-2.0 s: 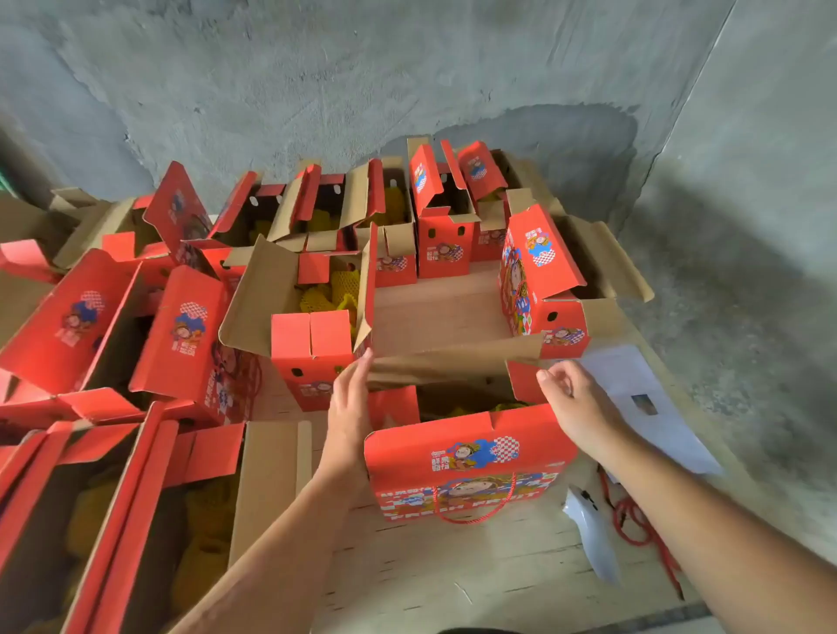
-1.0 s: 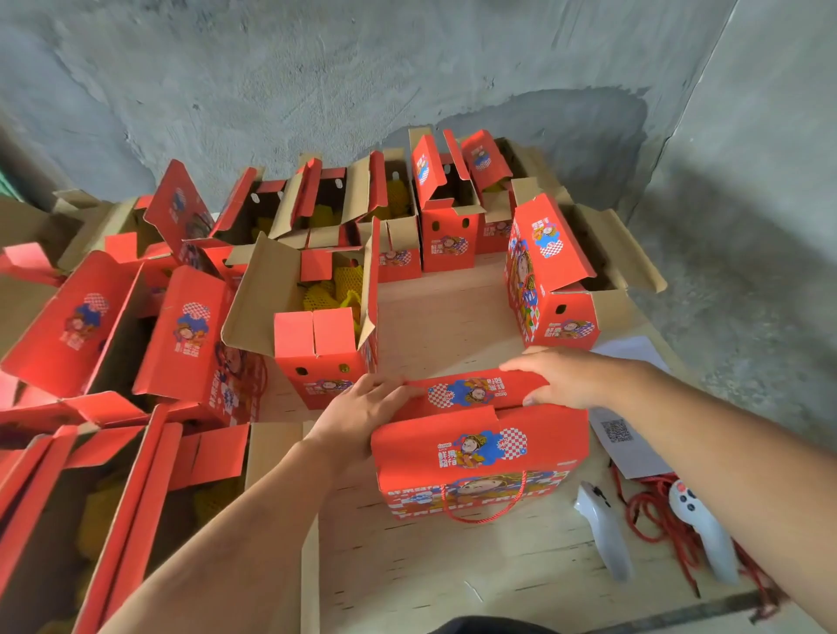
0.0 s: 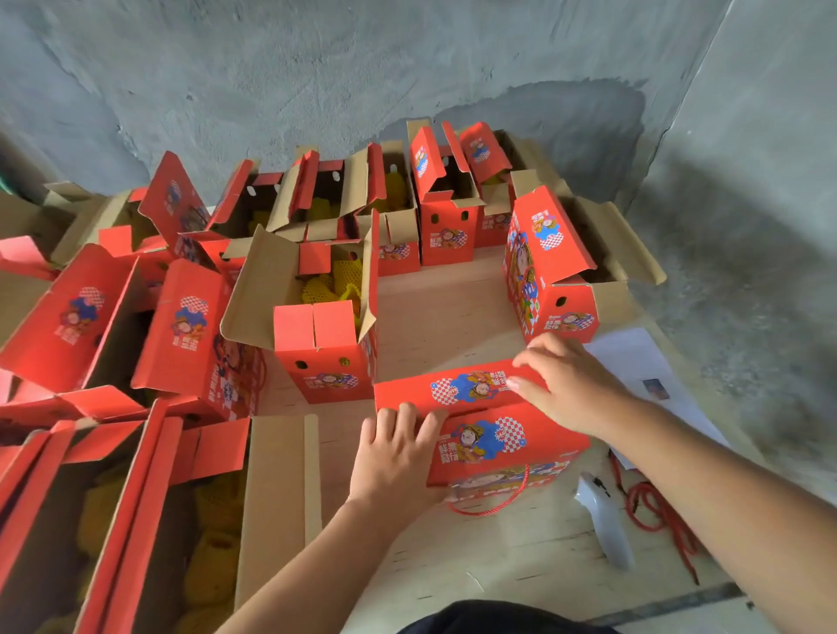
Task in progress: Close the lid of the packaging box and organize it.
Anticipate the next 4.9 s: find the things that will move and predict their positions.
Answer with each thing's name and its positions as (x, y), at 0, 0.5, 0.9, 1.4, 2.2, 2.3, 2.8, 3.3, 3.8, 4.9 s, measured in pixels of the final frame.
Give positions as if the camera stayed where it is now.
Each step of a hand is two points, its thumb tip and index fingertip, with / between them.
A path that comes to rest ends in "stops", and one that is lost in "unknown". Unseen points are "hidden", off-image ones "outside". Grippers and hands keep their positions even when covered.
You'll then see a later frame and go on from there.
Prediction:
red cardboard fruit gift box: (473, 431) (470, 428) (471, 424) (486, 440) (481, 457) (482, 461) (498, 428) (482, 456) (491, 460) (509, 433)
left hand: (464, 500)/(431, 420) (470, 478)/(434, 385) (429, 438)/(405, 362) (440, 438)/(474, 463) (487, 399)/(492, 389) (524, 422)/(542, 419) (426, 426)/(441, 421) (490, 483)/(438, 433) (422, 418)/(437, 407) (449, 445)/(427, 398)
right hand: (510, 379)/(516, 369) (490, 439)/(513, 381) (486, 417)/(526, 361) (497, 441)/(511, 431) (457, 465)/(432, 457) (462, 437)/(437, 469) (499, 280)/(462, 298) (468, 396)/(457, 402) (469, 365)/(486, 396) (455, 269)/(424, 301)

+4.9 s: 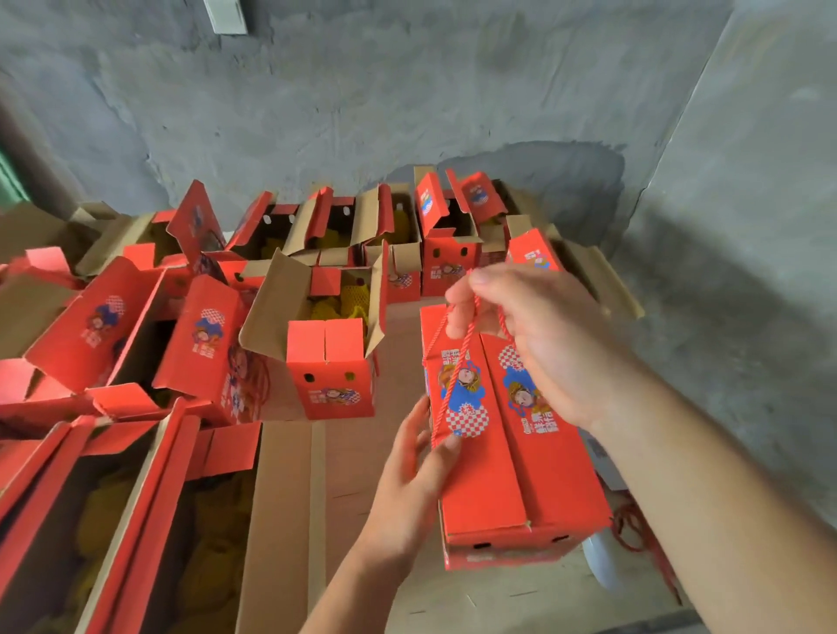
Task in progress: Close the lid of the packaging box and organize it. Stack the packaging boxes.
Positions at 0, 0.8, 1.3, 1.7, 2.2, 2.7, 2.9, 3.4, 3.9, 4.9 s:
red cardboard fruit gift box: (507, 438) (485, 360) (454, 308) (460, 318) stops
red cardboard fruit gift box: (216, 539) (216, 539) (216, 539) (216, 539) (216, 539) (319, 520) (426, 523) (440, 519) (430, 506) (422, 508)
left hand: (457, 437)/(435, 401) (482, 376)/(472, 376) (469, 368)/(463, 320) (481, 382)/(469, 345) (300, 525)/(245, 484) (337, 574)/(339, 556) (404, 573)/(422, 563) (335, 497)/(334, 505) (380, 472)/(372, 449) (373, 486)/(316, 487)
right hand: (476, 275)/(448, 302) (477, 298)/(487, 304) (488, 359)/(480, 322) (478, 391)/(465, 344) (287, 505)/(293, 447) (397, 500)/(406, 494) (483, 486)/(498, 476) (484, 466)/(497, 411) (469, 446)/(469, 393) (486, 444)/(474, 422)

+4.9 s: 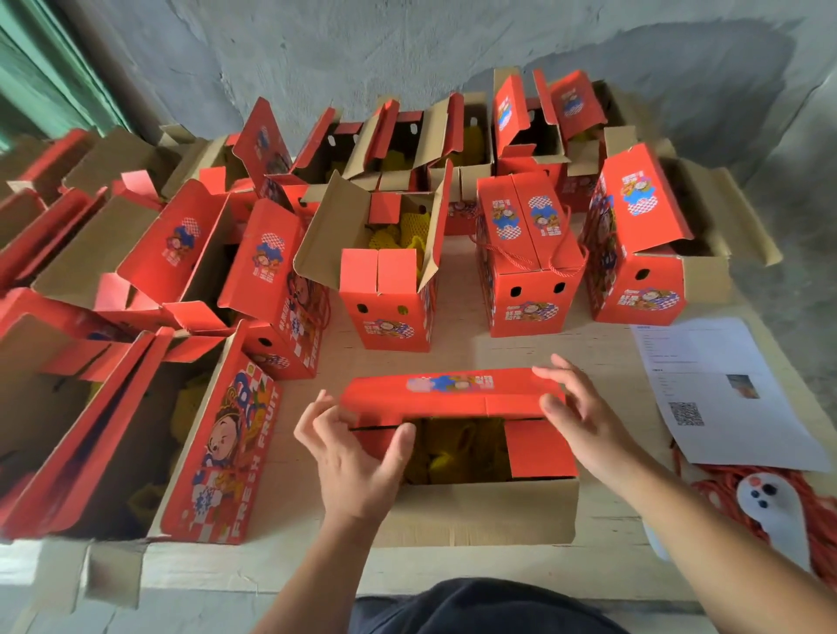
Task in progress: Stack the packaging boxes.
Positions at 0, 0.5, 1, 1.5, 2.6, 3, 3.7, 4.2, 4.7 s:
red cardboard fruit gift box: (460, 451) (464, 448) (457, 442) (455, 439) (454, 439) (452, 437) (455, 435) (487, 438) (490, 435)
left hand: (406, 424)/(353, 417) (423, 412)/(392, 363) (389, 425)/(399, 377) (428, 430)/(414, 398) (470, 491)/(444, 387) (467, 472)/(434, 406) (432, 425)/(404, 371) (474, 424)/(417, 429) (468, 412)/(422, 426)
right hand: (535, 398)/(526, 371) (547, 404)/(533, 373) (530, 469)/(580, 385) (504, 497)/(525, 413) (468, 495)/(497, 383) (486, 446)/(503, 363) (484, 433)/(500, 362) (470, 456)/(480, 424) (470, 446)/(465, 397)

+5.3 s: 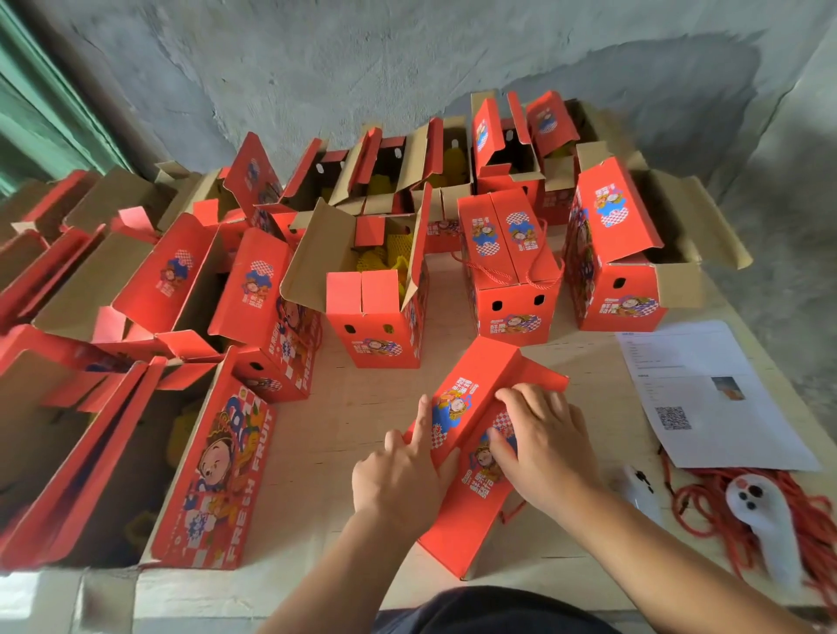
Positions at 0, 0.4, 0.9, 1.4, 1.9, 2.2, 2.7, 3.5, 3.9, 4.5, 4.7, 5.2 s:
red cardboard fruit gift box: (476, 447) (475, 447) (473, 449) (477, 452) (524, 469) (514, 469) (502, 473) stops
left hand: (463, 447)/(428, 390) (461, 447)/(444, 389) (460, 440)/(457, 388) (494, 462)/(454, 389) (455, 448)/(434, 399) (421, 512)/(429, 412) (434, 546)/(405, 451) (434, 541)/(413, 450) (447, 529)/(415, 424) (454, 513)/(415, 402) (452, 523)/(417, 404) (449, 520)/(429, 424)
right hand: (495, 432)/(503, 404) (495, 436)/(505, 399) (490, 430)/(489, 385) (480, 425)/(528, 380) (460, 434)/(484, 389) (441, 496)/(458, 433) (457, 509)/(513, 459) (514, 456)/(483, 392) (506, 452)/(486, 400) (516, 395)/(502, 399) (482, 440)/(492, 397) (488, 426)/(487, 390)

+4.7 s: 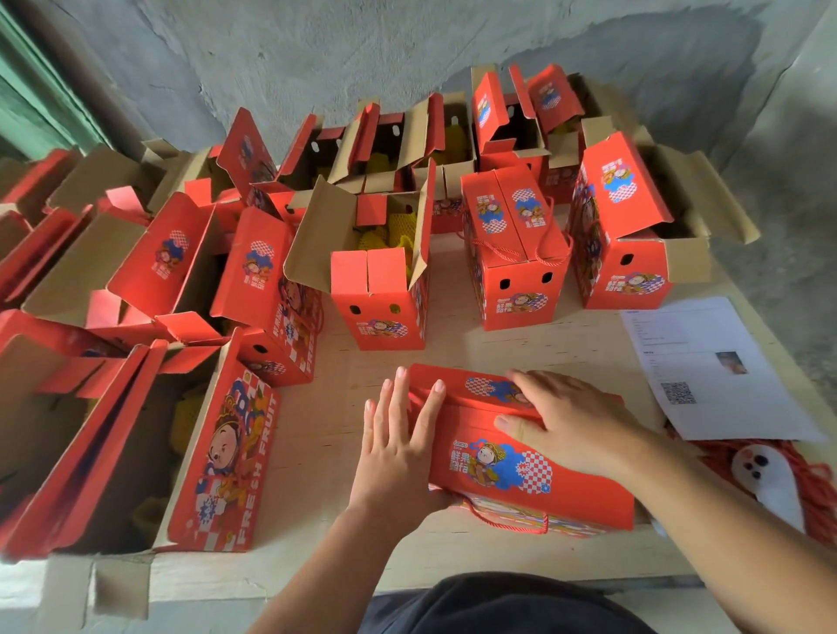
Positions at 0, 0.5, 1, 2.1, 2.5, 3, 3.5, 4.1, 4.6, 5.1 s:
left hand: (469, 499)/(433, 382) (466, 496)/(444, 402) (455, 509)/(430, 428) (466, 501)/(431, 413) (462, 508)/(421, 422) (467, 496)/(428, 424) (454, 427)/(429, 365) (471, 433)/(451, 362) (470, 424)/(434, 384) (467, 405)/(450, 362)
right hand: (501, 416)/(506, 374) (504, 403)/(501, 367) (510, 436)/(489, 361) (493, 414)/(481, 375) (495, 388)/(482, 374) (492, 407)/(486, 377) (495, 425)/(497, 387) (492, 500)/(499, 440) (500, 524)/(511, 438) (493, 514)/(505, 427)

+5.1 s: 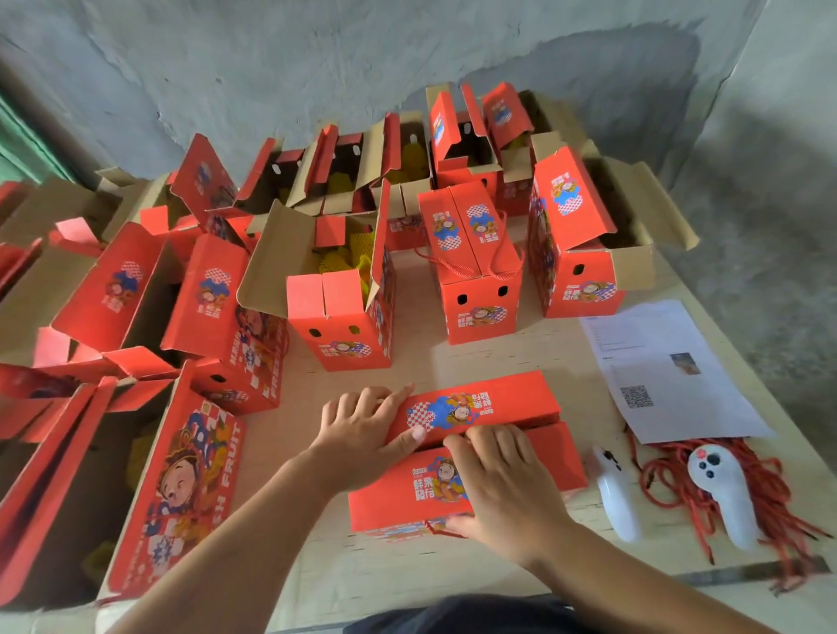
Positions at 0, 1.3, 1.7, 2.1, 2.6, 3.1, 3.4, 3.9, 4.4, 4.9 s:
red cardboard fruit gift box: (464, 454) (435, 422) (421, 414) (454, 391) (442, 372) (440, 366) (441, 365) (438, 373) (435, 379) hidden
red cardboard fruit gift box: (581, 237) (581, 237) (581, 237) (581, 237) (581, 237) (577, 232) (605, 272) (614, 295) (579, 275) (259, 431)
left hand: (418, 427)/(407, 382) (389, 433)/(373, 362) (400, 419)/(442, 451) (446, 375)/(422, 361) (427, 351)/(386, 325) (447, 327)/(431, 295) (447, 327)/(430, 295) (437, 356)/(431, 330) (414, 382)/(419, 369) unknown
right hand: (451, 535)/(459, 446) (465, 399)/(489, 353) (439, 401)/(495, 391) (460, 389)/(481, 366) (486, 353)/(497, 357) (585, 275)/(609, 243) (581, 312)/(604, 281) (589, 326)/(597, 336) (598, 247)/(605, 246) (291, 525)/(328, 511)

